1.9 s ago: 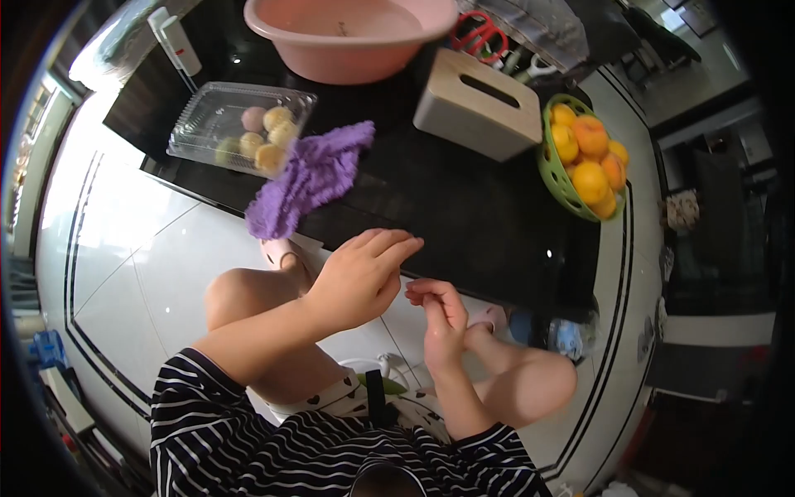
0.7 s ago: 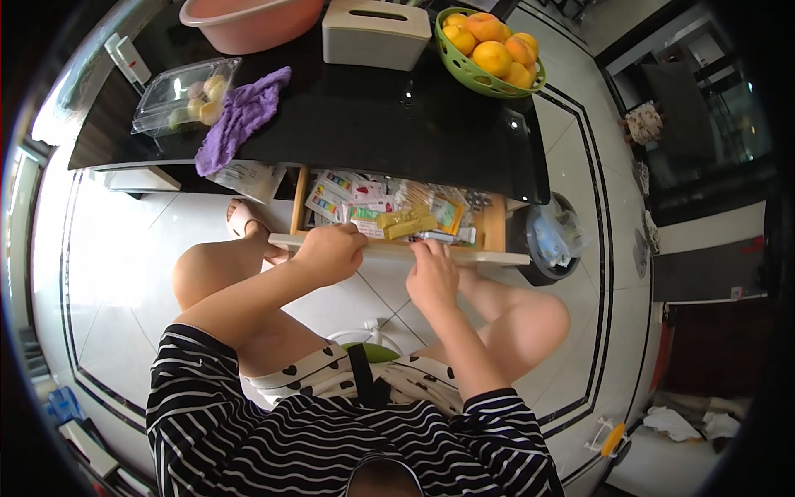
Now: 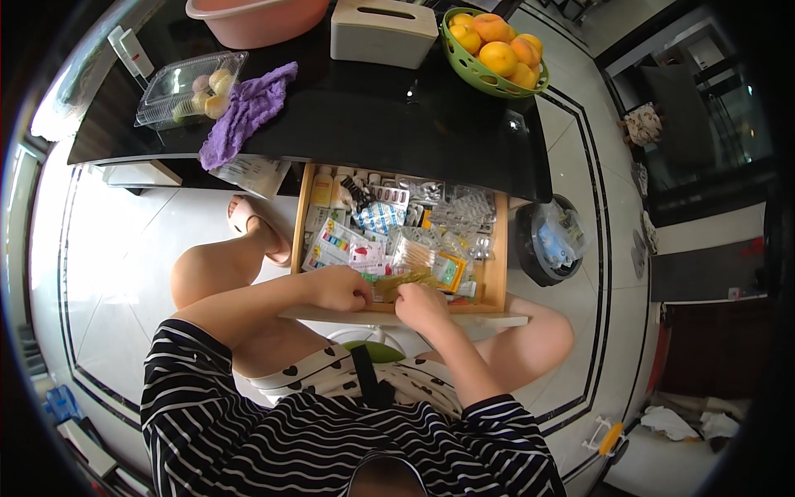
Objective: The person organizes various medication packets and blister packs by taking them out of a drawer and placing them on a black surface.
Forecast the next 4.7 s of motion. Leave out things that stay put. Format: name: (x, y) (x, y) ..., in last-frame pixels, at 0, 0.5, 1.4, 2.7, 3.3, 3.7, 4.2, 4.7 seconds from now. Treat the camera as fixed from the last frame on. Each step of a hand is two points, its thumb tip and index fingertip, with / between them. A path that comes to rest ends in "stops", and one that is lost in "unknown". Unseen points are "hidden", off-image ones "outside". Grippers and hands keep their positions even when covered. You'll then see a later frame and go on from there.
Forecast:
yellow stick sachets: (400, 281) (400, 281) (413, 290) (383, 239) (378, 240) (382, 235) (374, 216) (312, 105)
bag of cotton swabs: (415, 252) (415, 252) (415, 260) (404, 251) (408, 253) (416, 242) (396, 236) (333, 117)
left hand: (358, 303)/(362, 303) (347, 307)/(354, 306) (390, 304)/(391, 283) (372, 260)/(376, 247) (372, 254)/(373, 250) (377, 252)/(378, 245) (365, 235)/(366, 218) (303, 116)/(300, 100)
right hand: (398, 299)/(398, 300) (393, 303)/(390, 309) (420, 271)/(424, 258) (412, 254)/(409, 243) (410, 260)/(410, 243) (412, 252)/(419, 240) (387, 237)/(386, 218) (334, 114)/(360, 98)

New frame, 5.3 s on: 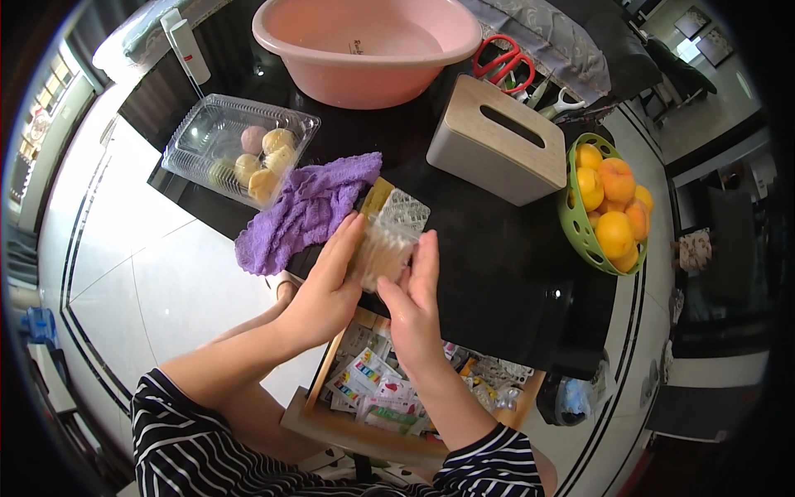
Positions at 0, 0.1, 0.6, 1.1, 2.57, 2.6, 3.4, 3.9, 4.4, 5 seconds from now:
yellow stick sachets: (375, 201) (376, 200) (360, 252) stops
bunch of green and pink medicine sachets: (393, 408) (393, 408) (393, 408) (393, 407) (386, 394) (386, 394) (424, 400) (467, 340) (448, 252) (439, 257)
left hand: (350, 278)/(355, 223) (343, 282)/(353, 223) (380, 379)/(430, 352) (372, 406)/(375, 395) (358, 387)/(366, 365) (356, 387)/(364, 366) (413, 411)/(406, 390) (419, 349)/(418, 284) (424, 315)/(435, 263) (444, 361)/(475, 336)
right hand: (377, 280)/(419, 230) (371, 281)/(412, 230) (451, 366)/(458, 330) (417, 410)/(415, 400) (389, 405)/(410, 388) (389, 403)/(411, 386) (439, 410)/(446, 390) (460, 355)/(499, 318) (464, 275)/(483, 247) (485, 348)/(486, 324)

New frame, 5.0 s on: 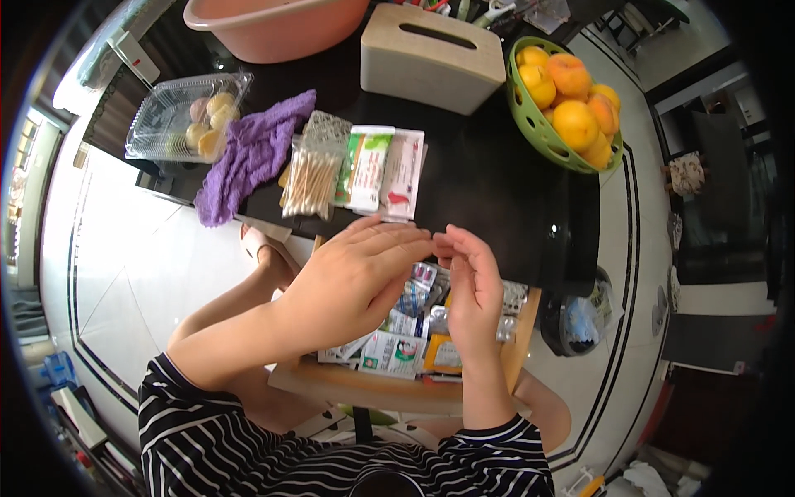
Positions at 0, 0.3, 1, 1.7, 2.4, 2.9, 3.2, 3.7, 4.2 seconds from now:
white sachets with rainbow print: (345, 350) (360, 345) (371, 350) (394, 351) (410, 343) (429, 290) (469, 213) (449, 204) (442, 210)
left hand: (396, 272)/(425, 239) (358, 336)/(366, 319) (340, 351)/(337, 336) (360, 325)/(365, 302) (379, 350)/(374, 287) (389, 311)/(382, 235) (429, 268)/(435, 198) (439, 272)/(437, 204) (363, 322)/(383, 288)
right hand: (449, 259)/(444, 231) (403, 338)/(404, 326) (394, 362)/(403, 354) (440, 358)/(434, 333) (419, 354)/(423, 330) (448, 300)/(462, 271) (487, 227)/(498, 204) (473, 234)/(482, 202) (400, 327)/(394, 302)

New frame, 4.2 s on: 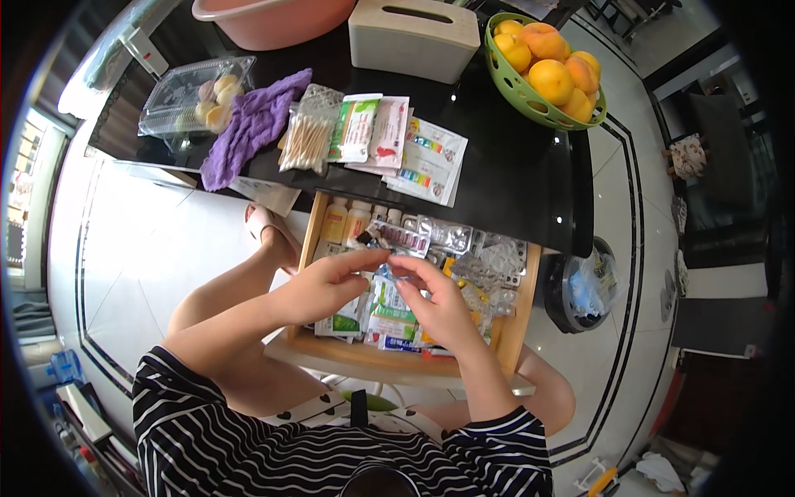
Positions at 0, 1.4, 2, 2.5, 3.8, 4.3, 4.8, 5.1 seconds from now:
left hand: (357, 279)/(377, 246) (347, 311)/(353, 293) (363, 291)/(372, 284) (359, 285)/(371, 271) (370, 297)/(384, 270) (363, 307)/(386, 291) (365, 314)/(390, 293) (363, 322)/(387, 297)
right hand: (395, 284)/(388, 260) (399, 324)/(401, 312) (414, 310)/(411, 305) (400, 310)/(397, 300) (376, 349)/(415, 294) (374, 344)/(428, 302) (370, 351)/(426, 309) (377, 354)/(428, 309)

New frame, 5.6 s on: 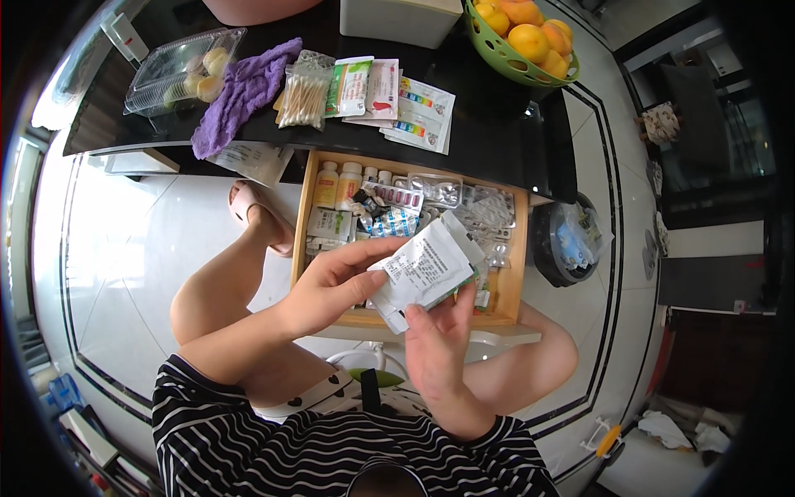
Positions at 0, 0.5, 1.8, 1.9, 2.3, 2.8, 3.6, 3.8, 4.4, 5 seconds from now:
bunch of white and green medicine sachets: (425, 268) (416, 273) (421, 248) (421, 238) (440, 122) (424, 95) (416, 102) stops
small white sachet: hidden hidden hidden hidden (392, 253) (392, 253) (392, 253) (392, 253) (395, 277) (388, 267)
orange medicine packet: (464, 277) (464, 277) (464, 277) (464, 277) (464, 277) (464, 277) (464, 277) (464, 277) (464, 277) (442, 279)
left hand: (380, 277)/(400, 244) (373, 268)/(394, 249) (370, 293)/(398, 277) (372, 291)/(401, 271) (403, 187)/(436, 161) (397, 137)/(419, 116) (371, 255)/(386, 240) (367, 277)/(379, 260) (371, 284)/(377, 268) (379, 273)/(379, 269)
right hand: (403, 308)/(448, 257) (390, 309)/(437, 260) (413, 291)/(440, 241) (420, 277)/(442, 234) (448, 154)/(454, 130) (431, 122)/(441, 102) (405, 252)/(397, 231) (419, 277)/(416, 261) (416, 292)/(415, 282) (444, 291)/(448, 266)

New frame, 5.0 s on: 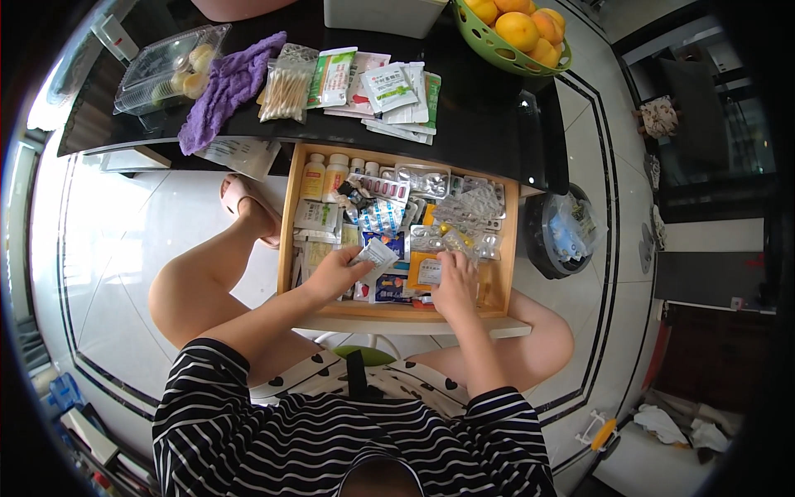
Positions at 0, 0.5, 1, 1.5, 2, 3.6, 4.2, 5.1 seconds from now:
small white sachet: (376, 258) (380, 262) hidden hidden hidden hidden (488, 113) (488, 113)
orange medicine packet: (430, 271) (427, 276) (372, 260) (371, 259) (373, 259) (475, 110) (460, 112) (460, 112)
silver blister pack: (426, 237) (426, 237) (426, 237) (424, 240) (429, 250) (489, 111) (460, 107) (460, 107)
left hand: (367, 264)/(368, 261) (369, 268)/(371, 266) (372, 263)/(370, 257) (369, 260)/(366, 253) (370, 261)/(368, 252) (454, 156)/(435, 100) (465, 161)/(442, 113) (331, 264)/(329, 260)
right hand: (434, 283)/(438, 258) (435, 281)/(438, 260) (400, 263)/(408, 248) (419, 259)/(435, 226) (418, 259)/(438, 234) (474, 128)/(496, 117) (481, 139)/(494, 111) (383, 292)/(382, 272)

